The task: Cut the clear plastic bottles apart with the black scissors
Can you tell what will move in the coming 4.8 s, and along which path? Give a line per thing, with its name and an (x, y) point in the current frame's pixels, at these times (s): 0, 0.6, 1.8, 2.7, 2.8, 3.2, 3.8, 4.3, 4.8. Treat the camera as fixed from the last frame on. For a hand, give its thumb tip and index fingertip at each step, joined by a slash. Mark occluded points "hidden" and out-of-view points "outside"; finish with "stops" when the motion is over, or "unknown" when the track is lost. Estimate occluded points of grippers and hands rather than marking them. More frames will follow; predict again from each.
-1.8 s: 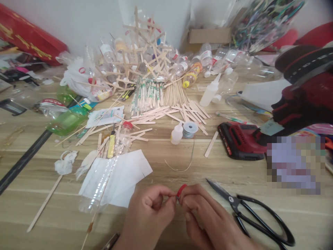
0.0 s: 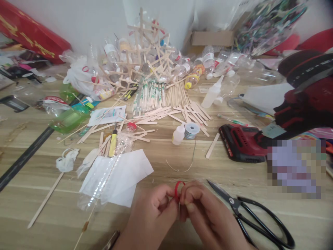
thin piece of string: (179, 203) (182, 194) (179, 196) hidden hidden hidden hidden hidden hidden
left hand: (179, 201)/(185, 210) (176, 193)/(178, 200) (175, 192)/(176, 198) (177, 189)/(177, 198) (179, 192)/(181, 199) (183, 199)/(181, 208) (179, 197)/(176, 206) (176, 197)/(179, 202) (178, 199)/(180, 208)
right hand: (189, 197)/(186, 212) (191, 190)/(189, 203) (192, 201)/(187, 210) (184, 204)/(175, 208) (184, 201)/(175, 206) (187, 196)/(183, 204) (191, 196)/(183, 204) (192, 199)/(188, 211) (190, 195)/(186, 206)

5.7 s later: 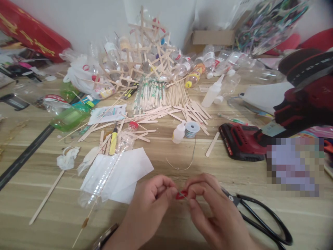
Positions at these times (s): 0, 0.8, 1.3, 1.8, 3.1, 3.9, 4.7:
red plastic ring: (182, 195) (179, 203) (178, 185) (185, 173) (178, 184) (178, 180) (179, 183)
thin piece of string: (183, 197) (179, 193) (180, 191) (180, 180) hidden hidden hidden
left hand: (179, 189)/(176, 197) (168, 186)/(173, 191) (167, 182)/(172, 188) (169, 183)/(171, 189) (177, 192)/(182, 194) (176, 189)/(176, 196) (180, 189)/(179, 196)
right hand: (194, 195)/(190, 205) (195, 204)/(191, 216) (191, 197)/(185, 203) (191, 186)/(188, 193) (186, 193)/(176, 194) (184, 193)/(178, 194) (187, 192)/(183, 203)

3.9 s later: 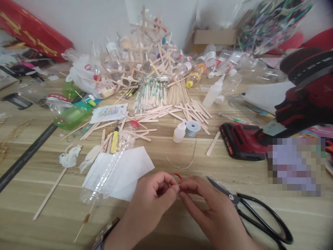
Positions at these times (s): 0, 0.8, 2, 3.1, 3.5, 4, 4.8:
red plastic ring: (178, 178) (179, 181) (181, 190) hidden hidden hidden hidden
left hand: (177, 187)/(176, 194) (181, 187)/(179, 193) (176, 190)/(181, 194) (176, 200)/(176, 206) (174, 203)/(173, 207) (181, 199)/(178, 206) (173, 205)/(173, 209)
right hand: (184, 191)/(178, 192) (187, 190)/(184, 200) (194, 192)/(189, 201) (186, 192)/(184, 205) (184, 195)/(184, 209) (186, 193)/(186, 204) (181, 197)/(183, 209)

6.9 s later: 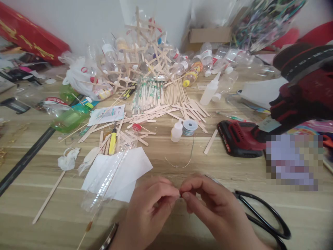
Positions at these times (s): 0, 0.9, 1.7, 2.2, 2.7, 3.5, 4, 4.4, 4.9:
left hand: (173, 193)/(180, 200) (173, 198)/(177, 205) (171, 201)/(172, 209) (174, 200)/(172, 204) (179, 198)/(176, 200) (175, 201)/(175, 204) (169, 200)/(172, 205) (169, 198)/(172, 202) (173, 201)/(173, 206)
right hand: (182, 192)/(180, 196) (184, 196)/(181, 208) (190, 203)/(187, 212) (190, 199)/(186, 208) (185, 195)/(185, 205) (183, 200)/(185, 210) (182, 198)/(180, 208) (177, 196)/(173, 198) (185, 197)/(182, 205)

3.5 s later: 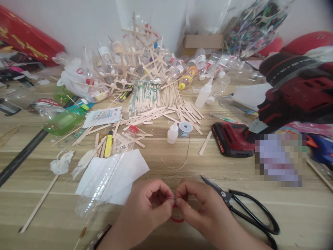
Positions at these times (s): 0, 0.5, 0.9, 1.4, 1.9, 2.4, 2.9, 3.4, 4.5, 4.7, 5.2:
red plastic ring: (177, 212) (176, 211) (176, 213) (177, 214) (179, 206) (176, 201) (175, 197) (171, 185) (175, 188) (174, 190) (172, 193)
thin piece of string: (174, 199) (173, 201) (173, 198) (175, 199) (177, 199) (174, 193) (172, 192) hidden hidden (148, 179) (148, 181)
left hand: (171, 202)/(171, 205) (166, 201)/(168, 206) (165, 200)/(168, 204) (169, 202)/(169, 207) (168, 197)/(162, 203) (169, 194)/(172, 198) (167, 192)/(170, 200) (164, 191)/(171, 198) (164, 208)/(159, 231) (165, 214)/(158, 239) (165, 215)/(157, 240)
right hand: (178, 201)/(181, 211) (177, 199)/(176, 209) (173, 197)/(169, 199) (181, 198)/(178, 206) (188, 198)/(186, 211) (189, 197)/(185, 208) (188, 199)/(183, 210) (179, 192)/(173, 193) (187, 202)/(179, 210) (185, 203)/(179, 210) (182, 204)/(179, 212)

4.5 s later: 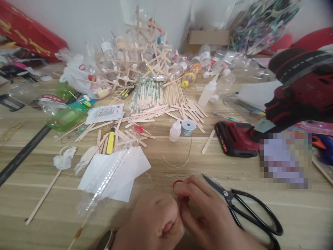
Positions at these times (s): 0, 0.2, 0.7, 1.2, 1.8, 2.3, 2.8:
red plastic ring: (177, 186) (176, 187) (174, 191) (173, 193) (185, 173) hidden hidden
clear plastic bottle with red cap and skewer: (107, 172) (107, 172) (107, 172) (107, 172) (107, 172) (117, 174) hidden
thin piece of string: hidden (150, 177) (150, 179) (150, 179) (175, 174) hidden hidden
left hand: (166, 206)/(161, 228) (167, 211)/(160, 236) (167, 212)/(159, 237) (167, 214)/(160, 243) (166, 214)/(173, 199) (129, 170)/(125, 152) unknown
right hand: (189, 200)/(181, 207) (188, 201)/(181, 208) (184, 202)/(181, 210) (184, 203)/(181, 213) (194, 182)/(188, 187) (192, 171)/(188, 176) (167, 180)/(162, 160)

